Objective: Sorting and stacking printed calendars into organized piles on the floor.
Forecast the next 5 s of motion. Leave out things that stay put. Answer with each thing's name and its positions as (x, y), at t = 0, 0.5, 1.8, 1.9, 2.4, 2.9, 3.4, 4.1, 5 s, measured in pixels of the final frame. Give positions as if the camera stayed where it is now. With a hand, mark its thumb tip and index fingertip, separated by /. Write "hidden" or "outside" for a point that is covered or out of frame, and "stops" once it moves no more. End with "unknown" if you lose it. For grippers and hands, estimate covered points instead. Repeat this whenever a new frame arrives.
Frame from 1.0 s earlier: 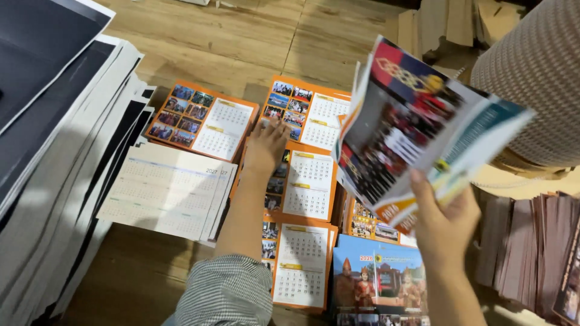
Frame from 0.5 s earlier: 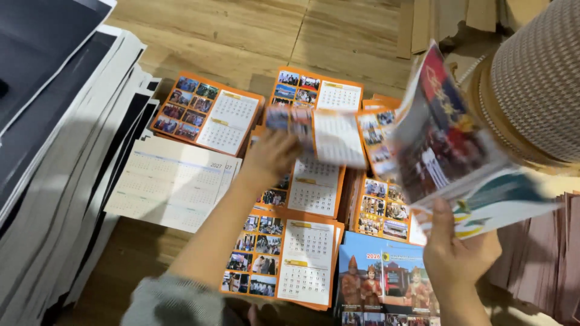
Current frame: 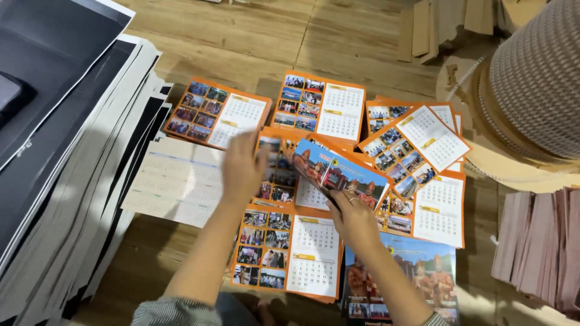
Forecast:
bunch of calendar pages with blue cover: (343, 174) (379, 157) (298, 240) (298, 240) (385, 234) (442, 254) (308, 264) (266, 294) outside
white 2027 calendar sheet: (178, 183) (178, 183) (178, 183) (178, 183) (182, 188) (182, 186) (264, 301) hidden hidden
left hand: (269, 146)/(257, 133) (242, 143)/(246, 142) (205, 240)/(209, 222) (201, 236)/(208, 228) (204, 224)/(204, 209) (171, 214)/(170, 211) outside (237, 322)/(206, 311) outside
right hand: (329, 202)/(330, 196) (380, 197)/(384, 204) (285, 269)/(282, 250) (288, 266)/(296, 267) (387, 268)/(385, 259) (448, 282)/(456, 266) (316, 292)/(315, 286) outside/(261, 314) outside/(344, 311)

